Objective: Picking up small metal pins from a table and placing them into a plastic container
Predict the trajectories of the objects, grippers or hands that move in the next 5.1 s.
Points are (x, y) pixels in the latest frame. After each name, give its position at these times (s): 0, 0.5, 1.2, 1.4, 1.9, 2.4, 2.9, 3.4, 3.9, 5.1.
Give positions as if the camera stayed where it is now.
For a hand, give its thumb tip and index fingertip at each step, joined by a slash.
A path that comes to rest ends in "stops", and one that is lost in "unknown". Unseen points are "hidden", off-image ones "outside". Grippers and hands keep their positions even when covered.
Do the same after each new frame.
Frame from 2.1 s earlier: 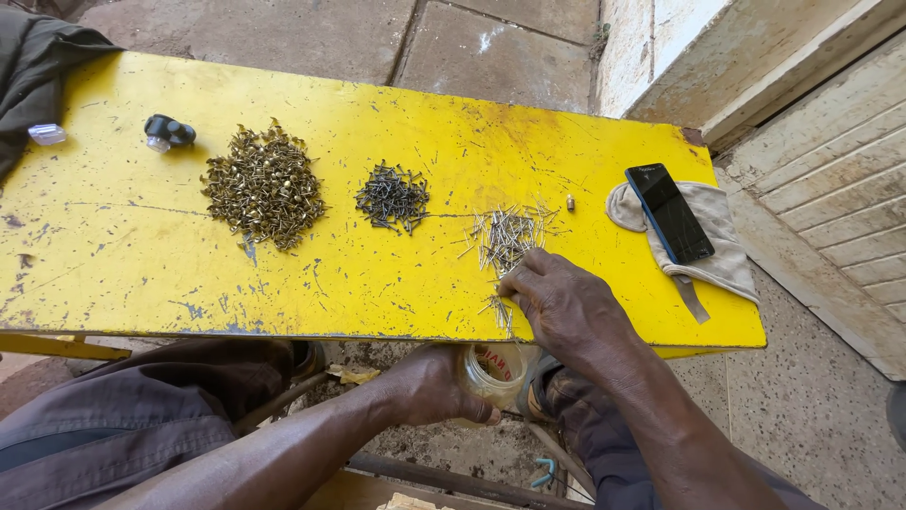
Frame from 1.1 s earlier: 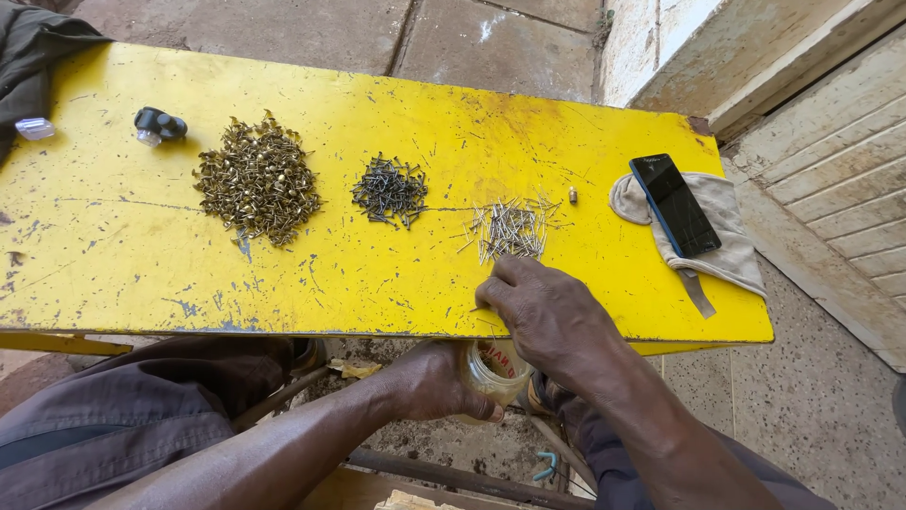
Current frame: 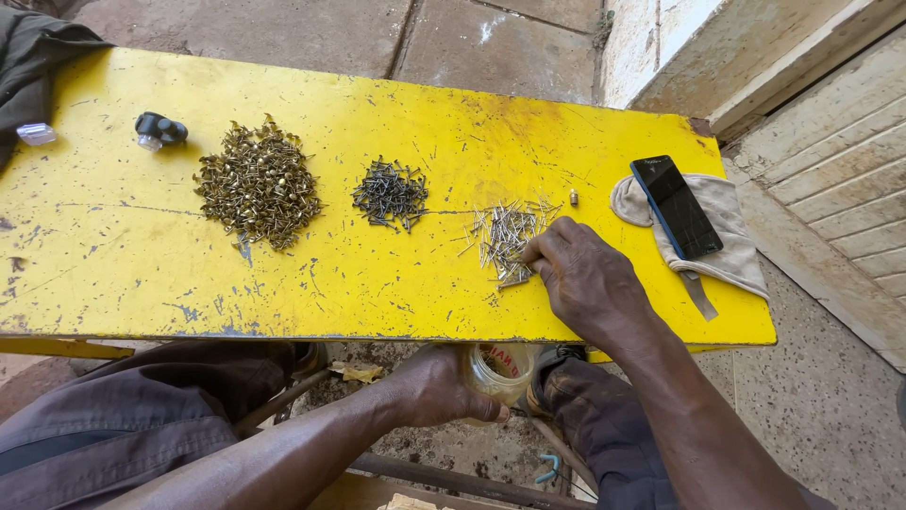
thin dark nail: (515, 261) (553, 267) (533, 312) (527, 324) (549, 297) (524, 286) hidden hidden hidden hidden
left hand: (509, 417)/(510, 346) (508, 419)/(510, 355) (513, 423)/(520, 352) (515, 422)/(518, 358) (514, 422)/(518, 345) (512, 421)/(519, 352) (513, 422)/(519, 354) (511, 424)/(515, 362) (500, 427)/(502, 376) (510, 422)/(509, 353)
right hand: (539, 265)/(529, 264) (573, 273)/(567, 269) (559, 325)/(547, 321) (556, 336)/(543, 333) (573, 305)/(564, 304) (541, 289)/(528, 283) (534, 293)/(522, 291) (531, 265)/(526, 261) (329, 183)/(319, 179) (545, 283)/(551, 290)

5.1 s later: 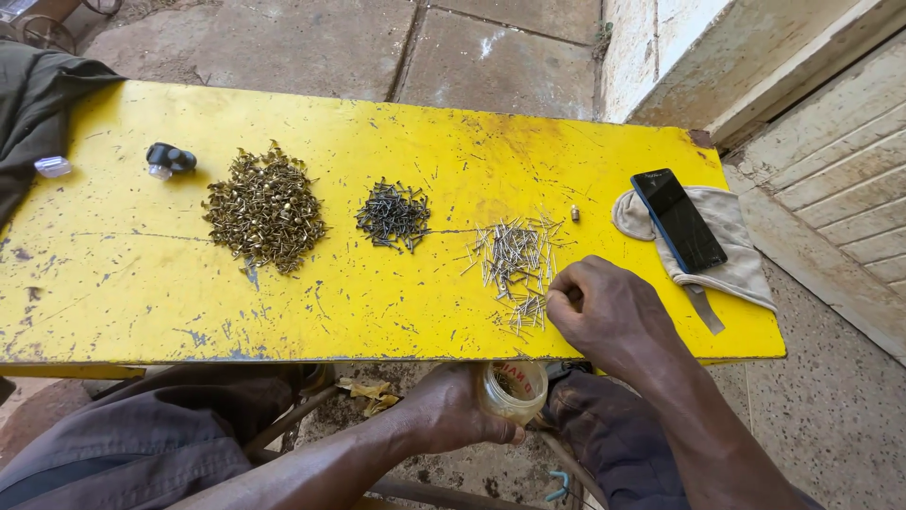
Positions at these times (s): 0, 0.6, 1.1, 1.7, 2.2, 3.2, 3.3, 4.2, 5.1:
thin dark nail: hidden (559, 261) hidden hidden (547, 314) (541, 318) (531, 312) hidden hidden
right hand: (553, 297)/(559, 304) (575, 279)/(567, 262) (565, 268)/(557, 262) (546, 317)/(535, 314) (567, 325)/(558, 320) (563, 322)/(557, 319) (555, 316)/(547, 314) (527, 313)/(521, 311) (535, 318)/(521, 323)

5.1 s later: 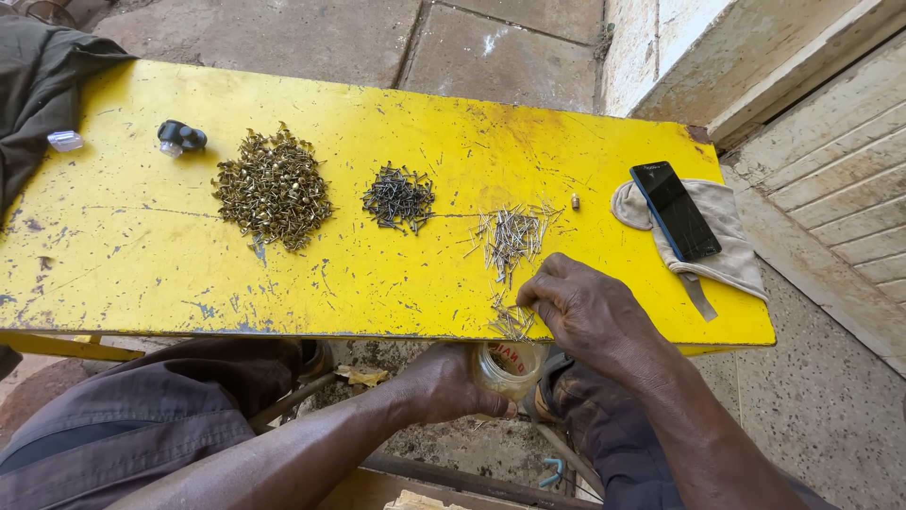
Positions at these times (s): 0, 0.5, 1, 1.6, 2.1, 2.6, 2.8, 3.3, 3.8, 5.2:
thin dark nail: hidden hidden hidden (517, 309) (477, 299) (501, 300) (510, 300) (533, 301) (484, 290) (514, 313)
left hand: (513, 415)/(519, 360) (516, 417)/(520, 357) (514, 416)/(517, 357) (513, 415)/(519, 363) (505, 418)/(514, 359) (505, 417)/(506, 366) (507, 417)/(506, 361) (507, 419)/(511, 361) (505, 420)/(509, 346) (501, 418)/(501, 373)
right hand: (534, 303)/(521, 307) (541, 314)/(527, 314) (546, 331)/(533, 325) (542, 311)/(532, 311) (496, 298)/(488, 295) (507, 316)/(501, 318) (514, 327)/(505, 331) (558, 306)/(547, 302) (509, 292)/(493, 288) (539, 318)/(524, 312)

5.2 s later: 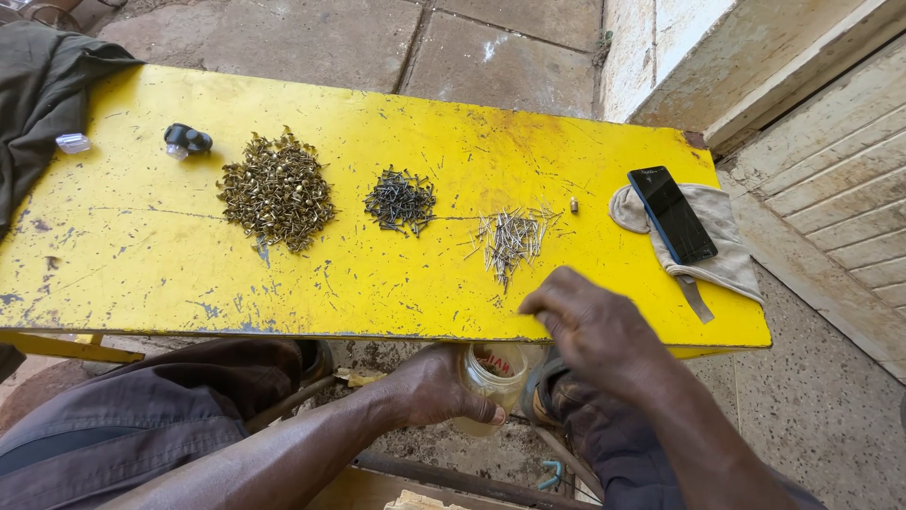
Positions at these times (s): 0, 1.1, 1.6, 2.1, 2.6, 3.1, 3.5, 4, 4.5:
pile of silver pins: (512, 241) (514, 242) (504, 249) (498, 257) (496, 258) (498, 261) (493, 251) (496, 255) (497, 262)
left hand: (502, 418)/(502, 373) (515, 414)/(513, 363) (519, 410)/(513, 348) (519, 408)/(513, 340) (517, 408)/(512, 338) (517, 411)/(515, 345) (515, 409)/(511, 338) (511, 412)/(508, 336) (512, 412)/(509, 349)
right hand: (540, 319)/(525, 313) (543, 218)/(531, 210) (536, 261)/(528, 250) (528, 292)/(522, 284) (525, 315)/(519, 310) (537, 330)/(530, 328) (507, 304)/(494, 295) (512, 310)/(503, 309) (525, 302)/(513, 304)

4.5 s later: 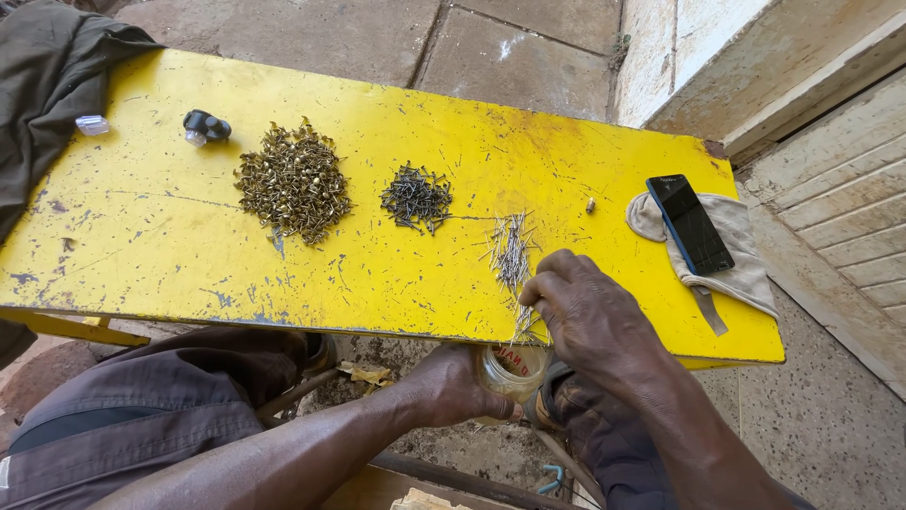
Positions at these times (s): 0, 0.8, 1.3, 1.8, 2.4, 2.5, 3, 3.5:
thin dark nail: hidden (547, 323) (529, 335) (540, 302) (520, 295) (518, 296) (521, 309) (500, 304)
right hand: (538, 305)/(526, 306) (570, 337)/(562, 332) (553, 347)/(543, 341) (564, 316)/(555, 312) (542, 296)/(532, 296) (540, 295)/(529, 296) (544, 311)/(533, 308) (527, 304)/(515, 301)

